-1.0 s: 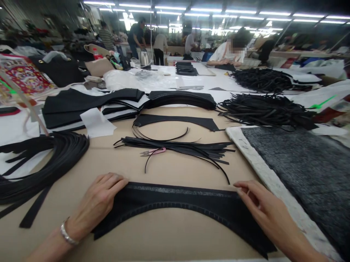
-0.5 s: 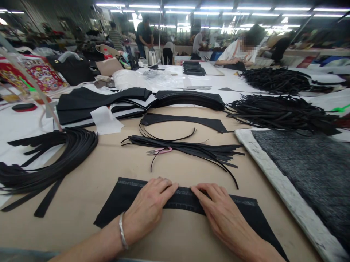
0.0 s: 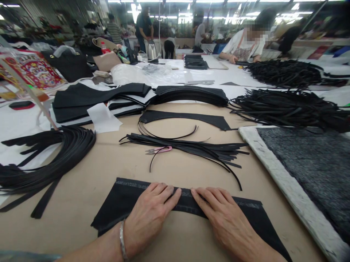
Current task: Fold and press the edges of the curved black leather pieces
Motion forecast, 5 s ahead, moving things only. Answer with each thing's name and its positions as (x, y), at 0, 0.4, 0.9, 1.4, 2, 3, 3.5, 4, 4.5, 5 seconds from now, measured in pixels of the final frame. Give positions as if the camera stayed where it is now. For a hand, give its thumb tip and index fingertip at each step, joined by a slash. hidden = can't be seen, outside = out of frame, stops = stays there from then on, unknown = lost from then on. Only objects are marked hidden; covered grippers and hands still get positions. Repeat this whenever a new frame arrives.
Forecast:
curved black leather piece: (185, 201) (181, 201) (175, 201) (175, 202) (172, 204) (171, 206) (171, 206) (173, 207) (168, 204) (167, 203)
left hand: (173, 203)/(183, 192) (169, 204)/(177, 193) (117, 193)/(134, 186) (117, 182)/(125, 177) (114, 186)/(121, 184) (110, 185)/(119, 187) (106, 191)/(114, 186) (116, 199)/(129, 190) (115, 199)/(132, 190) (115, 200)/(136, 190)
right hand: (212, 208)/(191, 192) (216, 210)/(192, 191) (217, 211)/(191, 195) (158, 192)/(152, 182) (141, 184)/(138, 186) (140, 190)/(134, 194) (141, 193)/(132, 193) (140, 194)/(135, 195) (151, 195)/(150, 196) (165, 197)/(161, 197)

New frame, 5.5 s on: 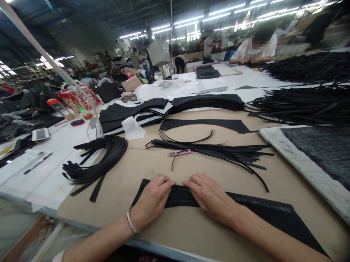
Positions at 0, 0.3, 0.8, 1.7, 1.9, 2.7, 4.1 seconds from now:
curved black leather piece: (189, 197) (188, 197) (186, 197) (204, 198) (207, 199) (213, 203) (221, 205)
left hand: (169, 189)/(178, 185) (173, 188)/(180, 189) (170, 194)/(182, 188) (184, 201)/(202, 189) (185, 201)/(203, 191) (201, 205)/(220, 194) (221, 208)/(242, 199)
right hand: (193, 188)/(187, 190) (192, 190)/(187, 193) (198, 194)/(191, 194) (210, 197)/(203, 193) (222, 199)/(218, 199) (226, 203)/(222, 201) (267, 210)/(256, 208)

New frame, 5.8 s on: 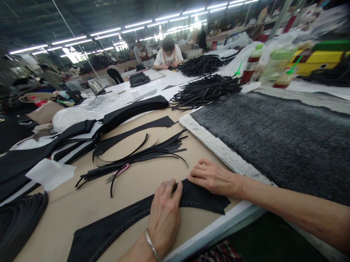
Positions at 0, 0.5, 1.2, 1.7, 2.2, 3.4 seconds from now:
left hand: (170, 198)/(182, 183) (175, 195)/(186, 181) (182, 191)/(191, 178) (183, 192)/(194, 177) (184, 192)/(194, 178) (152, 211)/(151, 190)
right hand: (196, 181)/(189, 181) (199, 180)/(196, 181) (208, 178)/(197, 175) (216, 184)/(198, 175) (217, 183)/(200, 174) (216, 183)/(195, 176)

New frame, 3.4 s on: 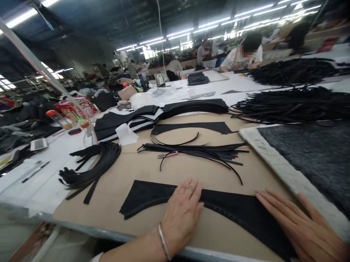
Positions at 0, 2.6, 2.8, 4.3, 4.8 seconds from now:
curved black leather piece: (197, 199) (184, 150) (190, 133) (279, 145) (279, 145)
left hand: (203, 203)/(205, 184) (149, 150)/(148, 147) (156, 131)/(156, 128) unknown
right hand: (289, 224)/(262, 199) (240, 160)/(232, 157) (232, 136)/(227, 136) outside unknown

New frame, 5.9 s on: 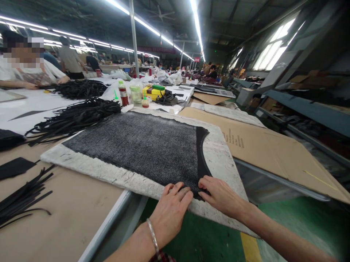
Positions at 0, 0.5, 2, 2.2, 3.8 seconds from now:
curved black leather piece: (201, 154) (201, 153) hidden (147, 148) outside
left hand: (182, 204)/(195, 196) (185, 202)/(197, 191) (160, 151)/(143, 133) (103, 139)/(89, 121) unknown

